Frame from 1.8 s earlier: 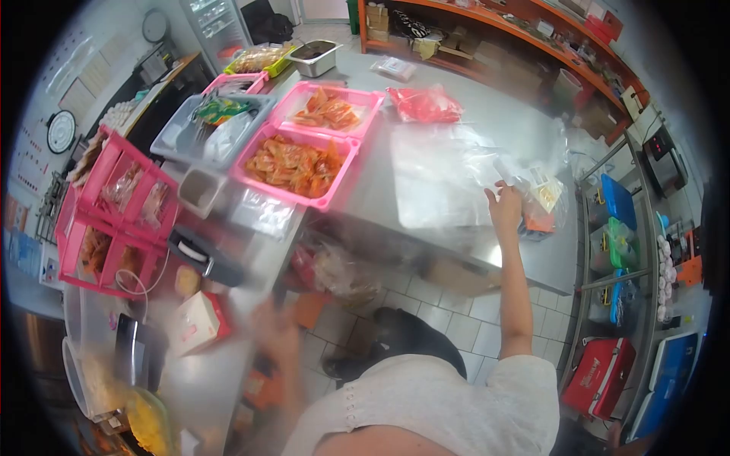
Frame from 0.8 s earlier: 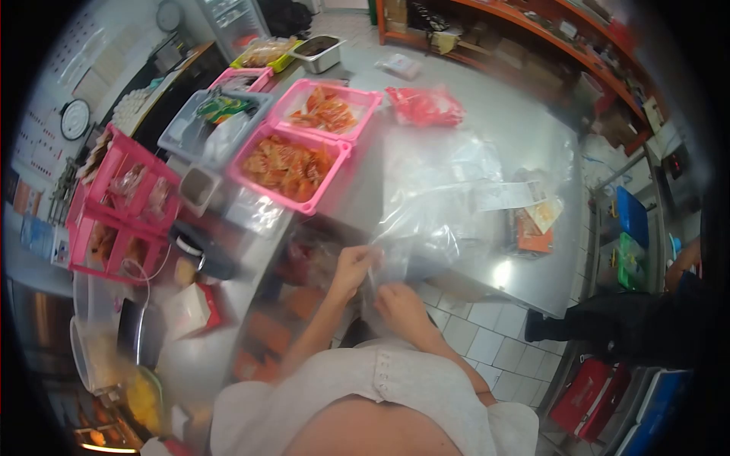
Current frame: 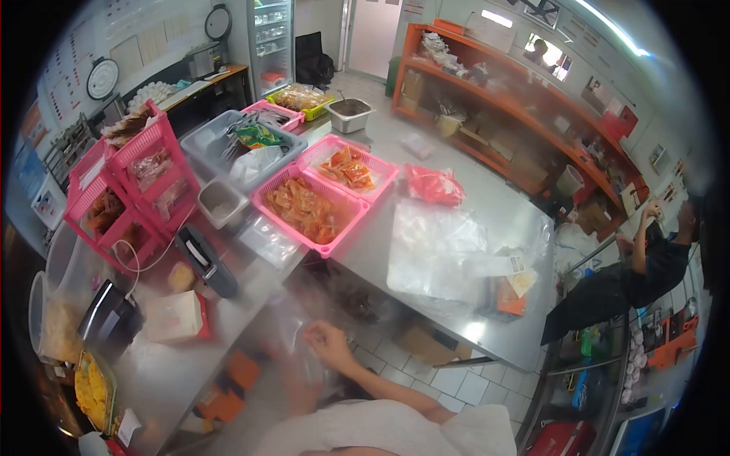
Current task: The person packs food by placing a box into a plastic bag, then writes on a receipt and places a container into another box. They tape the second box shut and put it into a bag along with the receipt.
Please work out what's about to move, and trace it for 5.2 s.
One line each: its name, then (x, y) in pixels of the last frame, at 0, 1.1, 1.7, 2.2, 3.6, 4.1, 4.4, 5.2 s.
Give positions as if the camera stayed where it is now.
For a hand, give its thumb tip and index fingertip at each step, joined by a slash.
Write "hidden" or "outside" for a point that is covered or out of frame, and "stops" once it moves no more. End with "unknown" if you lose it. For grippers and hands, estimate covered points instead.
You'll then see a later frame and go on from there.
clear plastic bag: (291, 331) (301, 336) (328, 364) (282, 349) (159, 419) (122, 378) (136, 398) (160, 389)
left hand: (311, 372)/(305, 349) (285, 366)/(292, 362) (332, 383)/(322, 385) (288, 375)/(289, 368) (199, 447)/(200, 447) (147, 429)/(134, 442) (120, 407)/(115, 410) (175, 434)/(147, 422)
right hand: (305, 340)/(310, 329) (323, 369)/(317, 360) (321, 375)/(322, 378) (286, 361)/(283, 351) (154, 418)/(149, 413) (113, 330)/(105, 322) (125, 359)/(119, 359) (155, 343)/(134, 323)

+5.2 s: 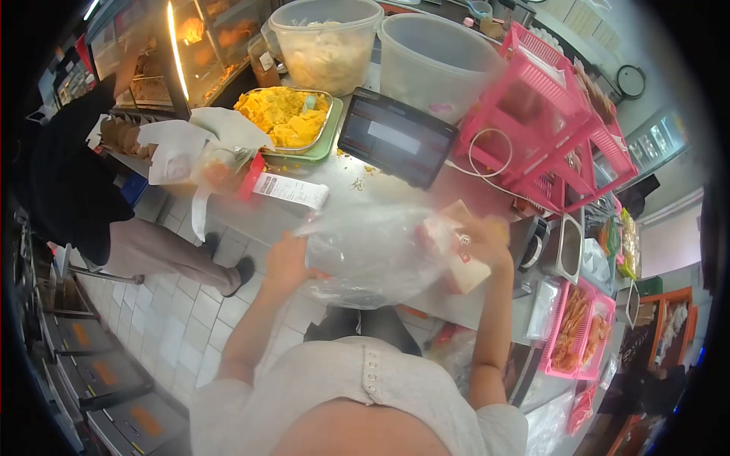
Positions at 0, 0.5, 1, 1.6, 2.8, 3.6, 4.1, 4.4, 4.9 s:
clear plastic bag: (371, 253) (373, 221) (438, 246) (371, 236) (384, 220) (373, 235) (392, 231) (390, 236) (400, 237)
red and cream food box: (459, 246) (429, 282) (350, 237) (392, 241) (388, 240) (388, 240) (388, 240) (382, 239) (392, 239)
small cup of yellow food: (496, 228) (496, 228) (496, 228) (496, 228) hidden (342, 208) (410, 238) stops
left hand: (314, 282)/(306, 236) (316, 263)/(304, 223) (357, 261)/(360, 223) (320, 246)/(323, 212) (315, 227)/(324, 190) (321, 218)/(306, 201) (324, 204)/(327, 179) (327, 208)/(336, 193) (349, 220)/(355, 205)
right hand: (447, 254)/(452, 208) (430, 304)/(449, 240) (369, 283)/(370, 202) (416, 283)/(426, 260) (334, 230)/(337, 192) (346, 238)/(345, 205) (426, 271)/(431, 233) (400, 277)/(405, 240) (413, 290)/(424, 256)

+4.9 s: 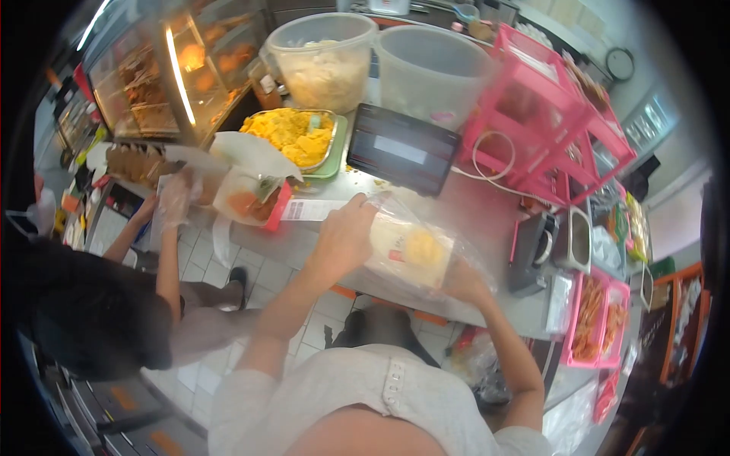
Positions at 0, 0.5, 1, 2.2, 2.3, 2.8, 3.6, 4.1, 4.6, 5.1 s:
clear plastic bag: (416, 245) (432, 247) (535, 264) (534, 254) (536, 252) (500, 265) (549, 265) (540, 267) stops
red and cream food box: (408, 249) (414, 251) (499, 273) (482, 283) stops
small cup of yellow food: (422, 246) (420, 252) (500, 274) stops
white napkin packet: hidden hidden hidden (623, 246) (642, 216) hidden hidden hidden hidden hidden
left hand: (367, 233)/(371, 218) (373, 216)/(388, 169) (469, 249)/(466, 241) (516, 226)/(505, 183) (513, 218)/(496, 174) (526, 237)/(506, 198) (545, 253)/(496, 219) (544, 255)/(501, 230) (537, 257)/(493, 218) (535, 248)/(498, 217)
right hand: (432, 296)/(439, 262) (474, 303)/(467, 258) (592, 302)/(585, 294) (630, 249)/(628, 246) (648, 234)/(647, 225) (422, 278)/(419, 273) (625, 259)/(625, 251) (591, 210)/(590, 207) (586, 223)/(586, 215) (586, 217)/(585, 217)

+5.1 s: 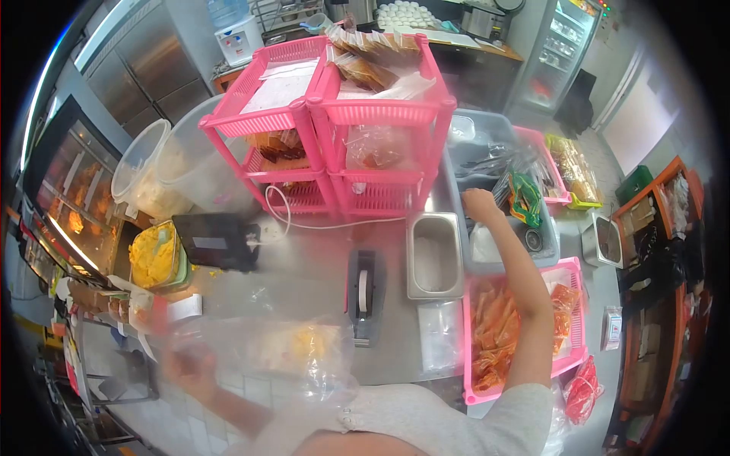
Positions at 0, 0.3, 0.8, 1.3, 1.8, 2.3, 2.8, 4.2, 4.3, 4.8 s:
clear plastic bag: (271, 356) (269, 355) (269, 354) (242, 356) (233, 366) (232, 391) (308, 360) (318, 367) (317, 367) (306, 371)
red and cream food box: (299, 347) (299, 347) (299, 347) (299, 347) (299, 347) (299, 347) (299, 347) (299, 347) (299, 347) (310, 377)
thin black wrapped straw: hidden hidden hidden (435, 241) (213, 336) hidden hidden hidden hidden hidden
left hand: (208, 357)/(180, 334) (202, 363)/(173, 339) (202, 351)/(172, 328) (175, 339)/(171, 323) (191, 376)/(174, 340) (192, 398)/(181, 380) (298, 367)/(288, 356) (294, 371)/(307, 354) (295, 370)/(308, 352) (292, 366)/(306, 348)
right hand: (467, 205)/(467, 204) (469, 204)/(465, 202) (464, 200)/(466, 199) (502, 192)/(471, 207) (244, 346)/(237, 331) (314, 390)/(303, 381) (271, 400)/(268, 363) (271, 390)/(274, 370) (266, 385)/(272, 369) (277, 377)/(277, 346)

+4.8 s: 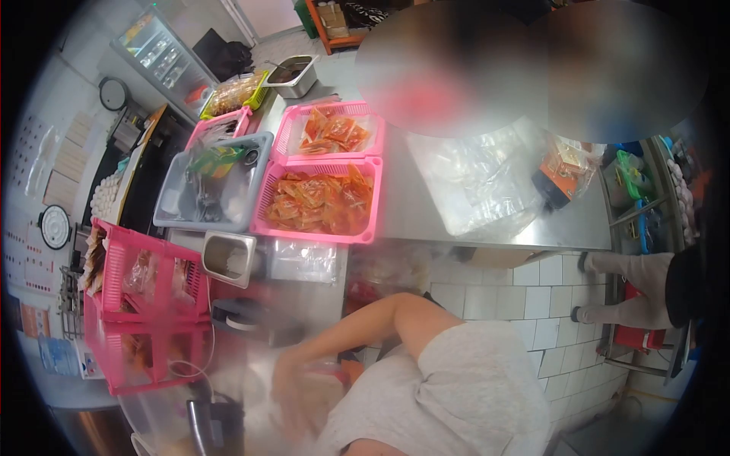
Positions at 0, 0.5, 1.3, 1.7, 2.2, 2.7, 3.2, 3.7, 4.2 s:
clear plastic bag: (299, 393) (279, 412) (295, 409) (273, 385) (259, 398) (280, 400) (293, 401) (299, 405) (302, 411)
red and cream food box: (325, 390) (286, 395) (294, 392) stops
left hand: (276, 403)/(258, 386) (263, 405)/(242, 390) (291, 408)/(280, 407) (278, 403)/(265, 410) (267, 406)/(260, 404) (276, 406)/(270, 406) (282, 406)/(273, 410) (288, 402)/(278, 398) (277, 409)/(270, 398)
right hand: (301, 419)/(287, 409) (314, 417)/(304, 409) (220, 256)/(219, 255) (214, 255)/(211, 250) (260, 406)/(257, 404) (273, 418)/(266, 408) (270, 405)/(262, 396) (273, 407)/(267, 405) (276, 410)/(270, 408)

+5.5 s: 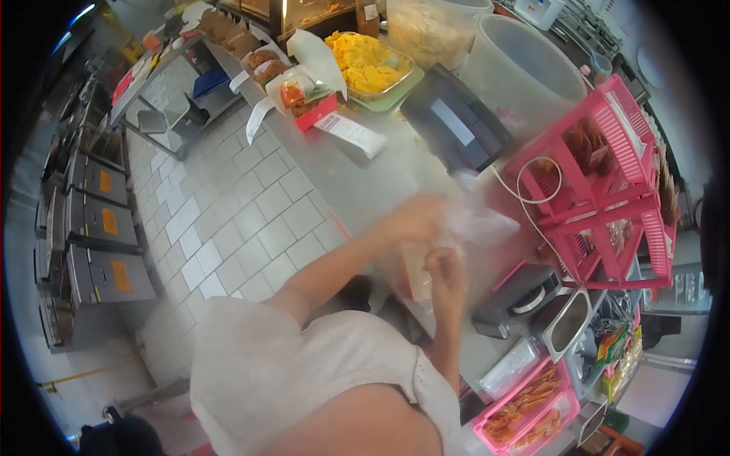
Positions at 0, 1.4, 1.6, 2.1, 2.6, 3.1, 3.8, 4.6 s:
clear plastic bag: (451, 234) (437, 227) stops
white paper receipt: hidden (426, 325) (458, 330) (458, 355) (460, 363) (449, 364) (444, 343) (397, 296)
left hand: (436, 226)/(450, 202) (460, 350)/(467, 343) (479, 342)/(482, 332) (472, 350)/(473, 352) (493, 345)/(478, 360) (491, 336)/(488, 339) (489, 315)/(490, 317) (356, 243)/(367, 241)
right hand: (430, 261)/(431, 259) (518, 317)/(505, 320) (520, 338)/(507, 337) (412, 405)/(402, 402) (409, 408)/(399, 406) (397, 421)/(387, 418) (388, 406)/(377, 403) (441, 359)/(439, 362)

